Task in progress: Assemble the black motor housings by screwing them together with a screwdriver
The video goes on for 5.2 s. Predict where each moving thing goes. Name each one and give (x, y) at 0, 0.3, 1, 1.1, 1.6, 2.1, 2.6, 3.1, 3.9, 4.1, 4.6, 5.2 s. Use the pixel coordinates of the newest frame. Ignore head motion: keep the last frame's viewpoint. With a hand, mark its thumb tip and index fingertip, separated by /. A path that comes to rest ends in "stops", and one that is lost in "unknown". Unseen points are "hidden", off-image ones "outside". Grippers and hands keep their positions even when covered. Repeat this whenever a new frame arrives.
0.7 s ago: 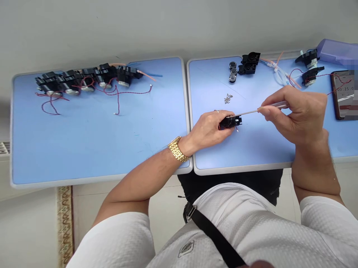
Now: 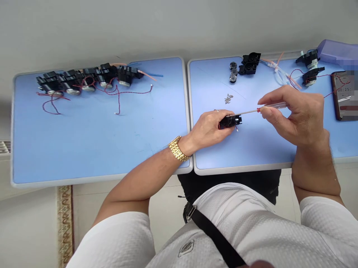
right hand: (259, 108)/(260, 109) (256, 111)/(259, 112) (255, 111)/(261, 115) (254, 109)/(265, 115) (255, 110)/(260, 112) (257, 111)/(259, 109) (255, 112)/(255, 104) (256, 110)/(256, 109) (256, 115)/(255, 112) (252, 114)/(257, 115) (255, 114)/(254, 114) (256, 113)/(253, 111)

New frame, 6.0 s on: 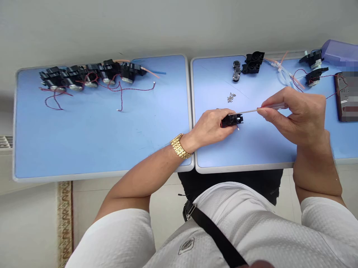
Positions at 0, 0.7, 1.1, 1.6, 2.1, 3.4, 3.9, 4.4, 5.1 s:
black motor housing: (232, 120) (232, 120) (232, 119) (232, 120) (232, 120) (236, 123) stops
clear-handled screwdriver: (261, 109) (261, 110) (260, 107) (261, 107) (261, 111) (265, 89) (255, 93) (256, 92) (260, 90)
left hand: (233, 127)/(237, 120) (232, 127)/(237, 120) (232, 127)/(238, 119) (233, 127)/(238, 119) (233, 127)/(238, 119) (241, 133)/(242, 122) (242, 135)/(244, 126) stops
right hand: (257, 109)/(262, 113) (255, 110)/(265, 115) (259, 110)/(260, 106) (258, 109)/(259, 107) (256, 108)/(267, 115) (268, 90)/(263, 89) (257, 96)/(250, 92) (259, 96)/(252, 93) (261, 93)/(257, 91)

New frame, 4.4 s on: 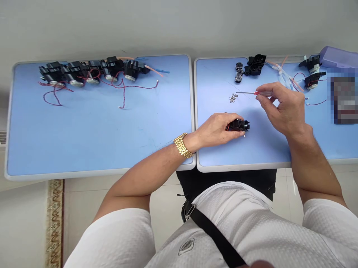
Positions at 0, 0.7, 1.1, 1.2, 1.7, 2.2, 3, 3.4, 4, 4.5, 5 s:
black motor housing: (238, 125) (238, 125) (238, 124) (238, 124) (238, 124) (238, 124) (237, 121) (237, 118) (237, 117) (237, 116) (235, 113)
clear-handled screwdriver: (258, 93) (262, 92) (262, 93) (264, 92) (268, 91) (267, 91) (271, 99) (276, 96) (276, 96) (275, 96) (281, 96)
small metal screw: hidden hidden hidden (243, 96) (243, 96) (243, 95) (241, 108) (242, 105) (242, 104) (242, 104) (241, 102)
left hand: (243, 134)/(244, 126) (242, 133)/(244, 125) (241, 133)/(244, 124) (242, 133)/(244, 124) (242, 133)/(244, 125) (242, 133)/(244, 125) (239, 127)/(244, 116) (238, 124)/(245, 112) (239, 125)/(246, 111) (240, 124)/(245, 110) (239, 122)/(240, 109)
right hand: (260, 97)/(254, 94) (263, 94)/(259, 92) (265, 95)/(261, 93) (266, 92)/(261, 92) (269, 91)/(264, 91) (271, 92)/(267, 92) (274, 96)/(272, 100) (281, 90)/(277, 96) (281, 89)/(277, 96) (277, 93)/(276, 95) (284, 93)/(282, 92)

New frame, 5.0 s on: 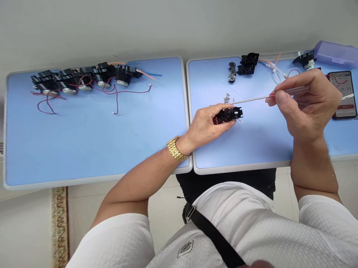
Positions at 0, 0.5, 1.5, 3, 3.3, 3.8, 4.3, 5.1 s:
clear-handled screwdriver: (272, 95) (270, 107) (261, 111) stops
small metal screw: (232, 103) (231, 119) (229, 120) hidden hidden hidden hidden hidden
left hand: (234, 123)/(235, 110) (237, 125)/(235, 113) (236, 127)/(236, 118) stops
right hand: (275, 92)/(274, 92) (275, 100)/(270, 102) (261, 112)/(260, 112) (255, 113)/(267, 115) (259, 109)/(258, 108) (253, 110)/(265, 114) (256, 112)/(259, 113) (255, 111)/(263, 114)

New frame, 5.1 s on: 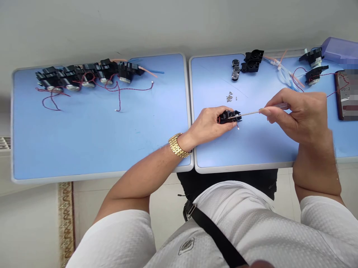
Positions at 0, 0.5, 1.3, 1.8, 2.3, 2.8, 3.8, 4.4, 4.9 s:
right hand: (259, 110)/(267, 113) (261, 109)/(262, 114) (257, 112)/(265, 115) (260, 111)/(258, 114) (261, 111)/(260, 109) (259, 111)/(261, 105) (256, 113)/(263, 115) (257, 112)/(261, 115) (266, 106)/(273, 118)

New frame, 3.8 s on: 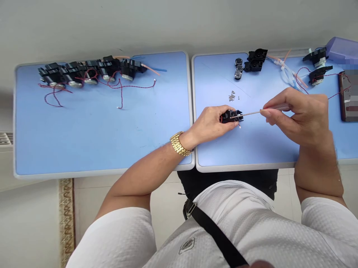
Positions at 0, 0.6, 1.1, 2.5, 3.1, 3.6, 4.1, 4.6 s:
black motor housing: (232, 116) (232, 116) (232, 116) (240, 130) (241, 124) (241, 118) (243, 117) (244, 121)
clear-handled screwdriver: (263, 111) (264, 111) (272, 110) (272, 84) (263, 88) (262, 89) (267, 89) (267, 88)
left hand: (239, 124)/(238, 118) (239, 124)/(239, 118) (240, 124)/(239, 113) (246, 141)/(248, 131) (243, 136)/(254, 124) (243, 133)/(254, 115) (244, 132)/(255, 115) (246, 138)/(253, 124)
right hand: (259, 112)/(266, 114) (260, 112)/(264, 114) (270, 105)/(276, 118) (274, 88)/(267, 85) (263, 92)/(260, 88) (263, 93)/(262, 88) (269, 93)/(268, 89) (306, 101)/(298, 94)

